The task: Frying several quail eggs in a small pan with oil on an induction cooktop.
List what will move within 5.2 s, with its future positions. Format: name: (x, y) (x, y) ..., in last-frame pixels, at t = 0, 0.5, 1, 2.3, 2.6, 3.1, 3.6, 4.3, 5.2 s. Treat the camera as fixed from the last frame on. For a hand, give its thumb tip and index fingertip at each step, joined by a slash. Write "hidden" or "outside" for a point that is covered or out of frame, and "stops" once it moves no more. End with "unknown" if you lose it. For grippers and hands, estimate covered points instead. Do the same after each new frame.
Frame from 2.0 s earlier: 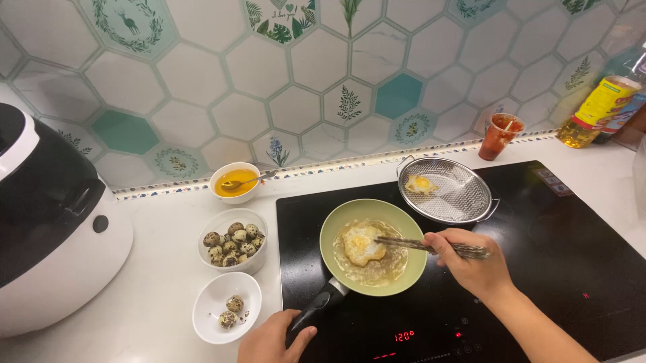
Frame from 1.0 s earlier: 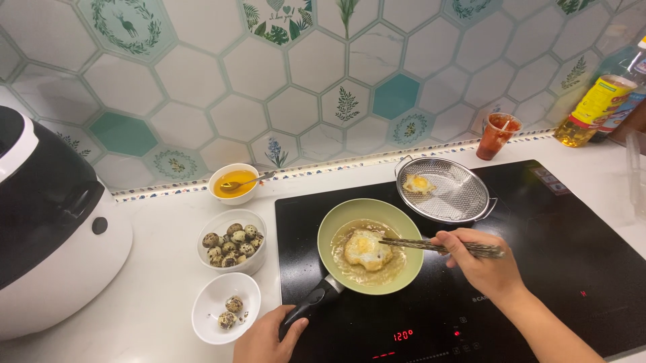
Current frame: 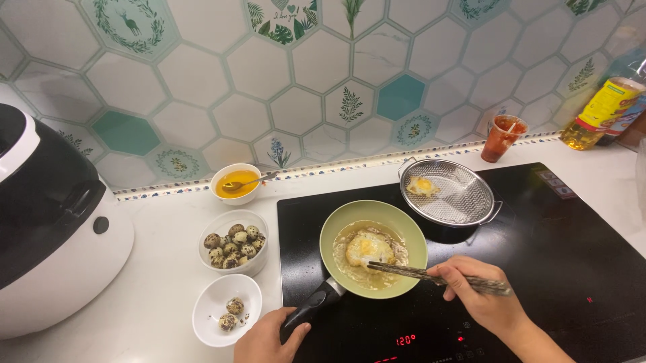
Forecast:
right hand: (442, 271)/(432, 274) (437, 273)/(430, 270) (427, 286)/(420, 274) (433, 278)/(427, 273) (429, 293)/(423, 279) (426, 279)/(421, 280) (430, 273)/(423, 278) (420, 283)/(414, 277) (427, 281)/(421, 282)

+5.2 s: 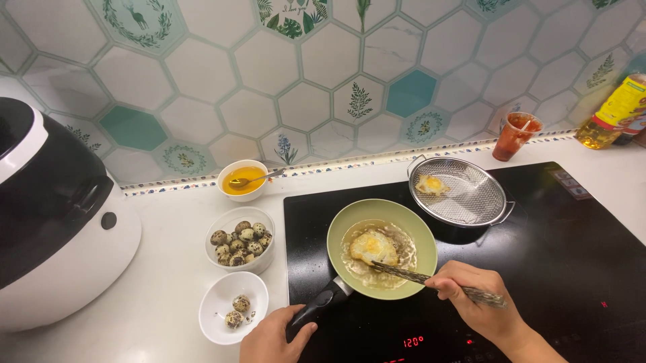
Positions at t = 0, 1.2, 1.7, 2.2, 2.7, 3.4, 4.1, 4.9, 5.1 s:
pair of dark patterned chopsticks: (437, 283) (443, 271) (442, 274) (442, 276) (466, 254) (470, 252) (444, 280) (468, 266) (456, 279)
right hand: (438, 281)/(431, 282) (446, 264)/(436, 269) (445, 267)/(436, 272) (444, 269)/(433, 274) (491, 233)/(467, 249) (486, 239)/(471, 247) (448, 270)/(437, 278) (472, 252)/(461, 261) (457, 267)/(449, 275)

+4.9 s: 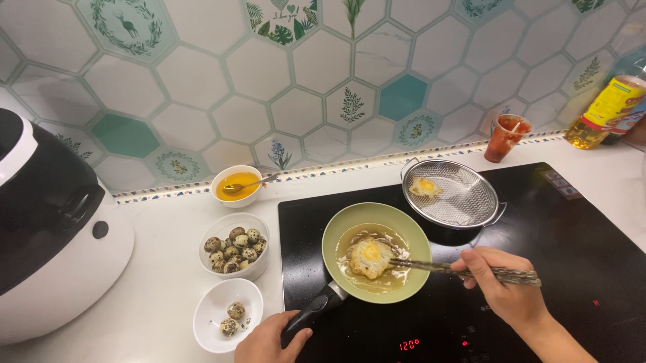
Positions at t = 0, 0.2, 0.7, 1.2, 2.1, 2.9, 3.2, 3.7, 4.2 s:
pair of dark patterned chopsticks: (463, 269) (451, 283) (445, 281) (423, 297) (438, 277) (450, 261) (443, 272) (440, 277) (426, 291)
right hand: (466, 255)/(456, 265) (452, 271)/(444, 279) (444, 280)/(434, 272) (416, 308)/(410, 293) (448, 267)/(431, 275) (468, 241)/(449, 257) (452, 257)/(436, 270) (447, 263)/(433, 273) (420, 295)/(414, 280)

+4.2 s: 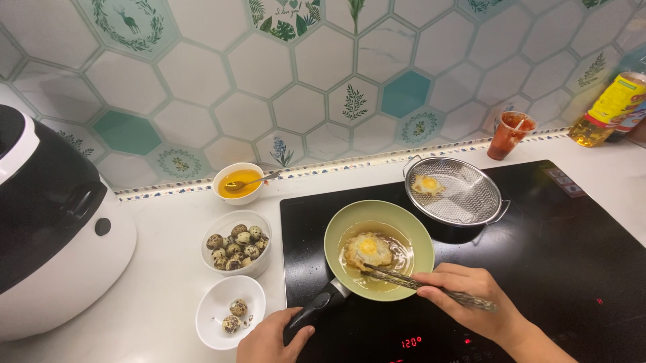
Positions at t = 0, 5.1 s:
pair of dark patterned chopsticks: (428, 288) (452, 218)
larger fried quail egg: (367, 250) (453, 209)
right hand: (422, 293)/(416, 277) (450, 231)/(442, 216)

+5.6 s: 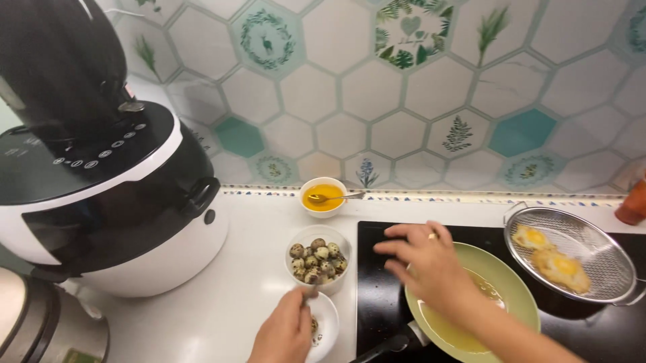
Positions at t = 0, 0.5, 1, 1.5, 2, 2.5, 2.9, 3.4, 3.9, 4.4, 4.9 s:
pair of dark patterned chopsticks: (308, 295) (328, 331) (336, 326) stops
speckled quail egg shell: hidden (320, 253) (380, 238) (458, 278) (457, 282) (460, 274) (458, 271) (471, 275) (469, 283) (467, 290) (485, 282)
left hand: (305, 303)/(311, 290) (317, 325)/(318, 311) (370, 249)/(361, 231) (458, 281)/(454, 267) (462, 285)/(457, 268) (464, 279)/(458, 263) (465, 276)/(459, 261) (481, 284)/(470, 266) (477, 291)/(467, 273) (466, 299)/(469, 277) (477, 298)/(487, 290)
right hand: (389, 269)/(377, 251) (322, 260)/(316, 247) (387, 248)/(373, 214) (495, 296)/(510, 286) (489, 305)/(495, 296) (490, 301)/(500, 298) (487, 298)/(486, 287) (484, 282)/(477, 272) (481, 285)/(477, 279) (483, 289)/(478, 282) (509, 281)/(508, 279)

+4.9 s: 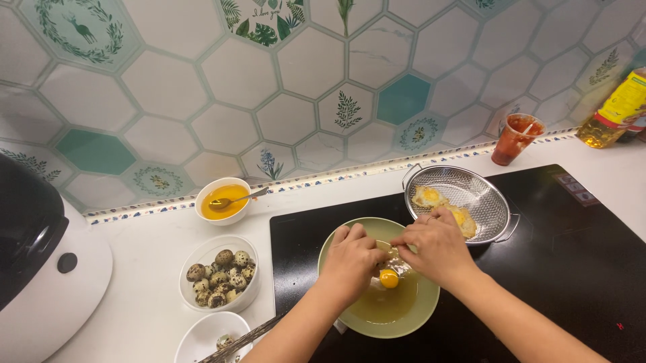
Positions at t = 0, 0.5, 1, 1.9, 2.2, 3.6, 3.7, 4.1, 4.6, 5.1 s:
pair of dark patterned chopsticks: (240, 341) (240, 341) (240, 341) outside (198, 313) (443, 289) (438, 289) (425, 270) (396, 265) (398, 266)
speckled quail egg shell: (384, 252) (399, 263) (297, 283) outside stops
left hand: (377, 270)/(383, 261) (390, 271)/(399, 263) (297, 303)/(295, 281) outside/(195, 360) (197, 348)/(201, 343) outside/(278, 344) outside/(279, 344) outside/(286, 342) (381, 276)/(392, 265) (335, 273)/(339, 262)
right hand: (400, 247)/(399, 245) (412, 259)/(408, 253) (347, 281)/(341, 273) (239, 353)/(240, 349) (287, 341)/(280, 325) (456, 290)/(440, 286) (454, 289)/(438, 284) (437, 261)/(425, 262) (382, 285)/(389, 272) (419, 253)/(420, 262)

